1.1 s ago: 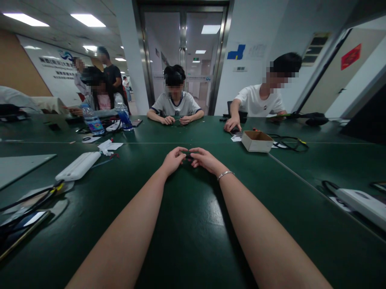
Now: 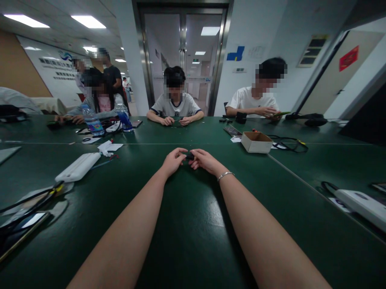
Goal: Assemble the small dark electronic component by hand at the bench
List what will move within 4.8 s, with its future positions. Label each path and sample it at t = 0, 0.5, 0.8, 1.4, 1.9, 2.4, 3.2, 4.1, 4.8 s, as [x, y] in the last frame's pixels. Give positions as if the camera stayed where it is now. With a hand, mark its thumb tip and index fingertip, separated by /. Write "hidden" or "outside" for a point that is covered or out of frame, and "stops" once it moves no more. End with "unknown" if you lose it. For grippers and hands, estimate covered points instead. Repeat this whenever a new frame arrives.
right hand: [189, 155]/[190, 151] [189, 155]/[189, 150] [188, 155]/[188, 151] [190, 152]/[190, 148] [190, 154]/[189, 149] [190, 154]/[189, 147] [189, 156]/[189, 150] [190, 156]/[189, 150] [186, 163]/[186, 157]

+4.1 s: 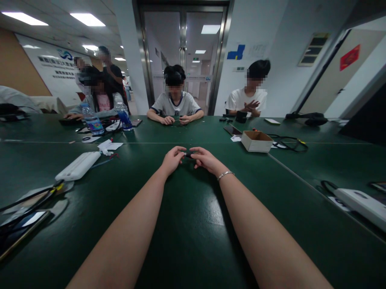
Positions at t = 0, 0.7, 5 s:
small dark electronic component: [188, 154] [187, 157] [203, 159]
left hand: [183, 153]/[186, 150] [185, 152]/[187, 151] [147, 201]/[143, 178]
right hand: [190, 155]/[189, 150] [186, 163]/[186, 157] [199, 163]/[198, 160]

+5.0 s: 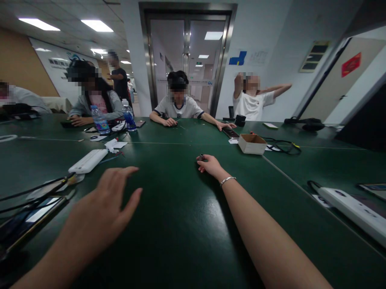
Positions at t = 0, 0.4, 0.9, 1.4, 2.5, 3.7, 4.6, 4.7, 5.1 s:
small dark electronic component: [200, 159] [199, 158] [192, 157] [190, 157] [190, 158] [189, 156] stops
left hand: [150, 189]/[147, 171] [196, 161]/[196, 150] [190, 157]/[192, 157] [188, 157]/[189, 157] [188, 157]/[187, 158] [186, 155]/[185, 158] [185, 153]/[184, 162] [185, 152]/[183, 162] [183, 150]/[181, 161]
right hand: [197, 162]/[196, 159] [195, 162]/[194, 160] [190, 162]/[189, 160] [192, 158]/[190, 155] [191, 158]/[191, 154] [191, 154]/[191, 158] [190, 158]/[189, 155] stops

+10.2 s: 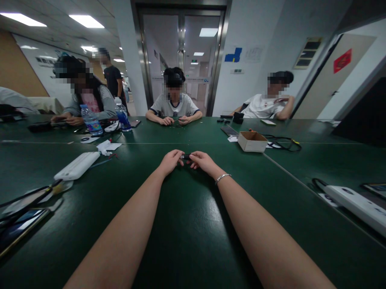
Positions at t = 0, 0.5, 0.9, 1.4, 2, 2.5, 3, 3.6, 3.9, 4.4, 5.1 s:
left hand: [182, 154]/[185, 154] [182, 156]/[185, 154] [184, 158]/[184, 155] [183, 153]/[182, 162] [181, 154]/[183, 152] [182, 154]/[185, 154] stops

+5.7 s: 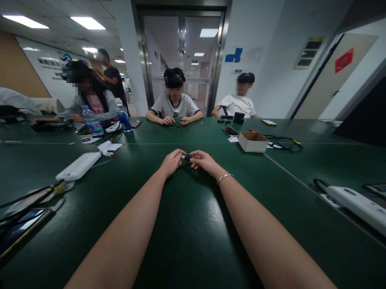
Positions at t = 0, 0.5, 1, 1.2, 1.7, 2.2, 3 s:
left hand: [181, 154]/[185, 156] [180, 156]/[184, 153] [182, 153]/[182, 157] [182, 151]/[181, 159] [180, 150]/[178, 165] [181, 152]/[180, 165] [185, 154]/[184, 157]

